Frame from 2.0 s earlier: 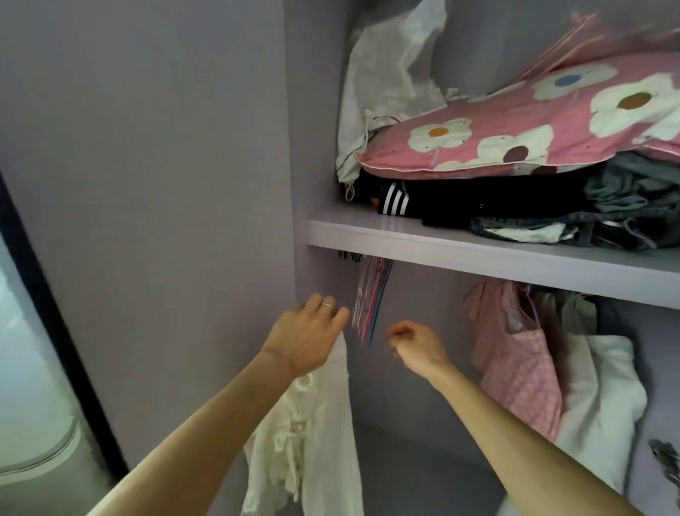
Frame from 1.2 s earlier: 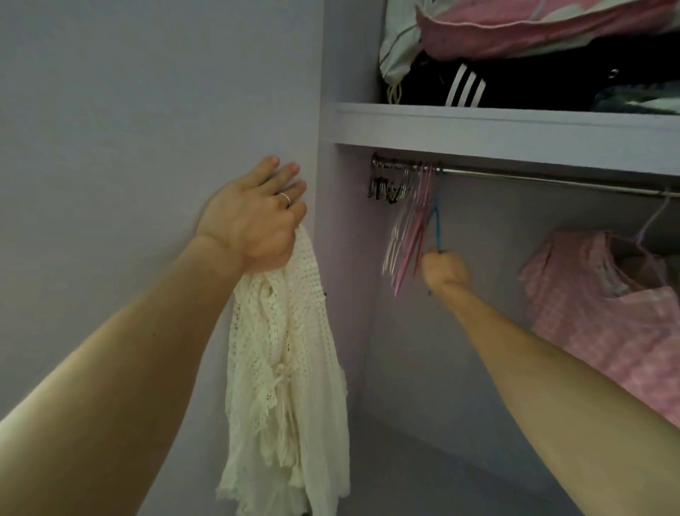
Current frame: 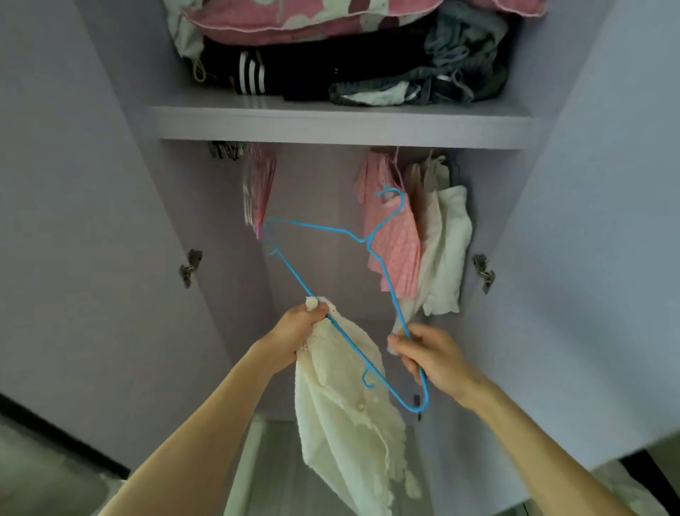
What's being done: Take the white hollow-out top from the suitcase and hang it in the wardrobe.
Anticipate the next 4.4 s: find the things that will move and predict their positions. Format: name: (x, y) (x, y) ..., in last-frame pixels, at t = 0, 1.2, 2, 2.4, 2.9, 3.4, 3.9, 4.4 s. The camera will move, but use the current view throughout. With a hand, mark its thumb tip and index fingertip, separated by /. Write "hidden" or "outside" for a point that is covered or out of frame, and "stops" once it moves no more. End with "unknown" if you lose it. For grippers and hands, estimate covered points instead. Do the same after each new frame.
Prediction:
white hollow-out knit top: (348, 410) (381, 365) (375, 342) (380, 336) (373, 340) (404, 334) (404, 342) (400, 354)
blue hanger: (356, 293) (491, 288) (489, 227) (417, 232) (426, 292) (418, 239) (418, 260) (411, 272)
left hand: (328, 306)/(335, 314) (290, 299)/(286, 306) (412, 232)/(403, 235) (401, 197)/(388, 203) (338, 184)/(325, 197) (369, 204)/(331, 236) (336, 221)/(334, 219) (393, 237)/(347, 264)
right hand: (386, 336)/(399, 354) (463, 275)/(476, 275) (537, 230)/(534, 240) (467, 235)/(468, 239) (428, 279)/(443, 308) (404, 195)/(419, 230) (408, 215)/(422, 246) (456, 223)/(458, 257)

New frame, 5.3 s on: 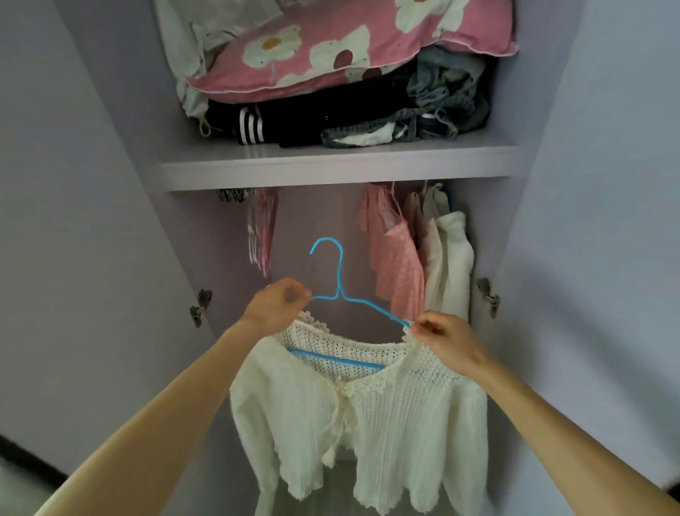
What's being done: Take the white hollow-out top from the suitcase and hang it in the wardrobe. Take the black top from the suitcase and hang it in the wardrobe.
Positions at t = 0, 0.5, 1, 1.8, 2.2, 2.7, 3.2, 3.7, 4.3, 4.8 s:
white hollow-out knit top: (356, 410) (376, 358) (372, 299) (360, 284) (369, 298) (386, 299) (370, 308) stops
blue hanger: (338, 322) (341, 278) (356, 233) (357, 213) (378, 217) (386, 215) (387, 209) stops
left hand: (310, 293)/(303, 294) (289, 252)/(290, 202) (300, 227)/(296, 172) (306, 203)/(294, 174) (311, 205)/(296, 172) (317, 210)/(299, 172) (350, 246)/(347, 209) (467, 438)/(480, 424) outside outside
right hand: (410, 326)/(407, 333) (384, 295)/(379, 300) (376, 253)/(373, 257) (366, 235)/(373, 229) (378, 231)/(395, 223) (376, 240)/(379, 231) (395, 264)/(392, 256) (507, 473)/(500, 452) outside outside

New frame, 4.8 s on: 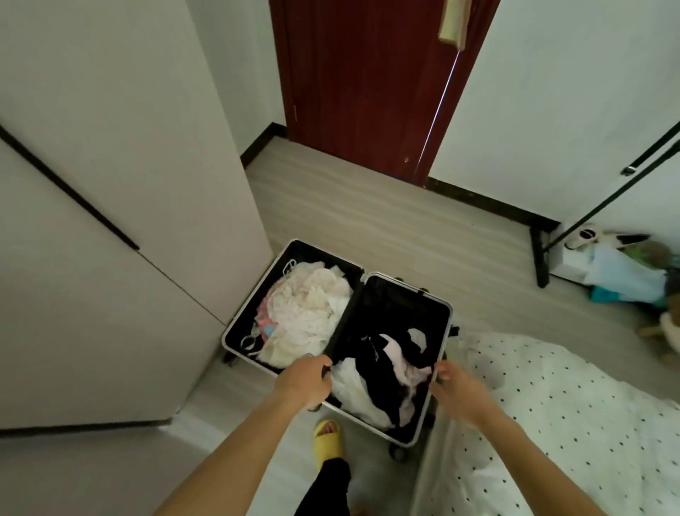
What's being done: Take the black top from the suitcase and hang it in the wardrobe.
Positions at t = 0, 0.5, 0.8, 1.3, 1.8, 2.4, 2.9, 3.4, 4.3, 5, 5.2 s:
black long-sleeved top: (406, 346) (406, 346) (406, 346) (406, 328) (409, 250) (284, 434) outside hidden hidden hidden hidden
left hand: (329, 375)/(331, 361) (348, 331)/(344, 313) (346, 351)/(339, 331) (339, 356)/(334, 342) (352, 285)/(347, 265) (238, 470)/(203, 425) outside unknown
right hand: (431, 384)/(432, 368) (417, 330)/(423, 326) (406, 350)/(414, 339) (411, 319)/(411, 319) (419, 229)/(415, 232) (246, 445)/(231, 473) outside outside unknown

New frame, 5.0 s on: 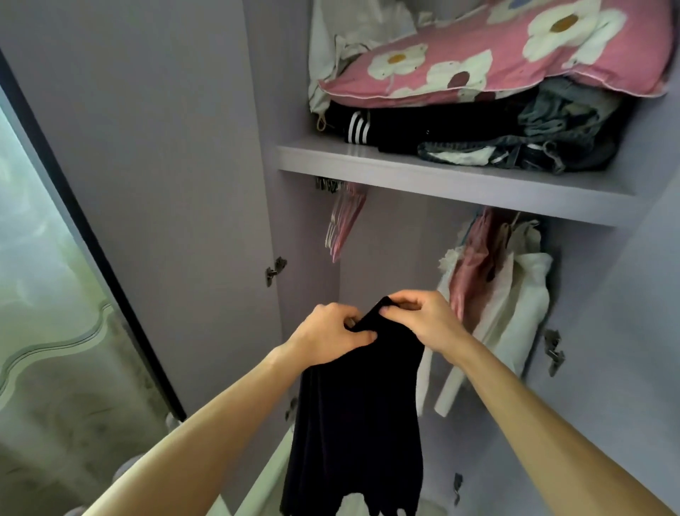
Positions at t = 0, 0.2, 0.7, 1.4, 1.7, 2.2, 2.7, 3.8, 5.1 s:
black long-sleeved top: (359, 420) (314, 380) (257, 304) (268, 292) (267, 298) (264, 291) (311, 360) (384, 400) (364, 358)
coral pink hanger: (352, 218) (352, 218) (352, 218) (352, 218) (358, 211) (384, 221) (353, 288) (457, 432) (469, 365)
left hand: (375, 332)/(359, 335) (333, 302)/(330, 295) (285, 224)/(297, 212) (265, 228)/(278, 212) (265, 229)/(276, 212) (261, 229)/(265, 228) (334, 307)/(342, 318) (403, 356)/(398, 346) (377, 280)/(379, 291)
right hand: (382, 311)/(379, 304) (363, 296)/(364, 287) (340, 243)/(334, 239) (338, 241)/(337, 244) (348, 232)/(345, 238) (388, 233)/(379, 247) (399, 323)/(400, 352) (419, 370)/(415, 374) (454, 331)/(459, 329)

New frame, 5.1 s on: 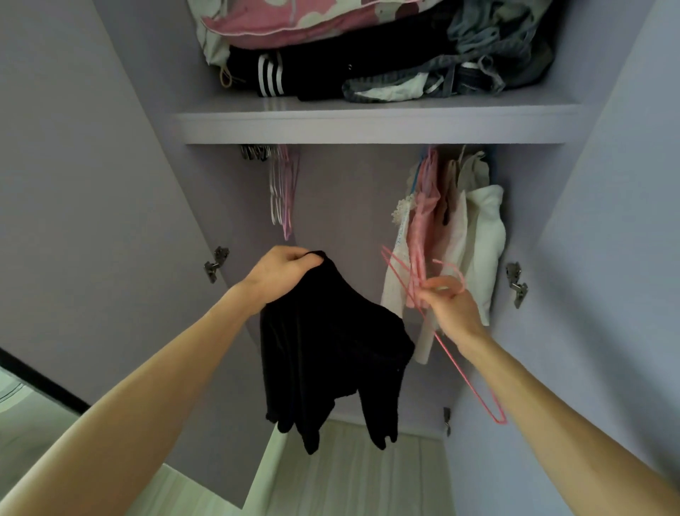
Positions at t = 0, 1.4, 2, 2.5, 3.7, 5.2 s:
black long-sleeved top: (324, 346) (339, 319) (347, 318) (359, 324) (367, 346) (356, 271)
coral pink hanger: (438, 319) (358, 222) (348, 210) (363, 234) (362, 263) (349, 189)
left hand: (321, 255)/(327, 266) (285, 213)/(285, 223) (289, 226)/(278, 227) (281, 230)/(287, 234) (346, 242)/(347, 250) (314, 158)/(306, 110)
right hand: (417, 290)/(422, 286) (358, 189)/(372, 207) (343, 179)/(356, 196) (361, 206)/(376, 217) (448, 248)/(448, 271) (370, 224)/(359, 220)

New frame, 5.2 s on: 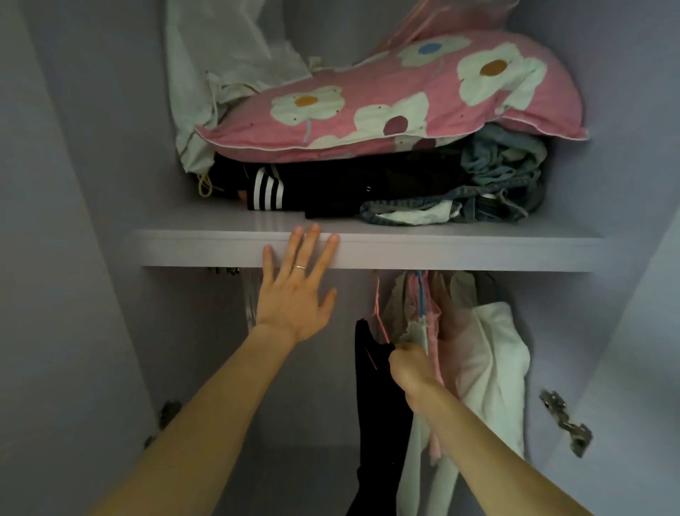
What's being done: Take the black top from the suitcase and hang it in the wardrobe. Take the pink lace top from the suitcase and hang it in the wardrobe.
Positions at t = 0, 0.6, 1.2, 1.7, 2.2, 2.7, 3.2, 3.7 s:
black long-sleeved top: (380, 426) (367, 389) (375, 383) (390, 402) (390, 402) (390, 402) hidden hidden
coral pink hanger: (379, 325) (383, 309) (386, 296) (404, 295) hidden hidden hidden hidden
left hand: (332, 287)/(329, 234) (331, 268)/(330, 234) (333, 275)/(331, 230) (371, 366)/(379, 333) outside outside outside outside
right hand: (397, 362)/(387, 359) (384, 331)/(374, 321) (391, 321)/(405, 314) (489, 477)/(477, 453) outside unknown

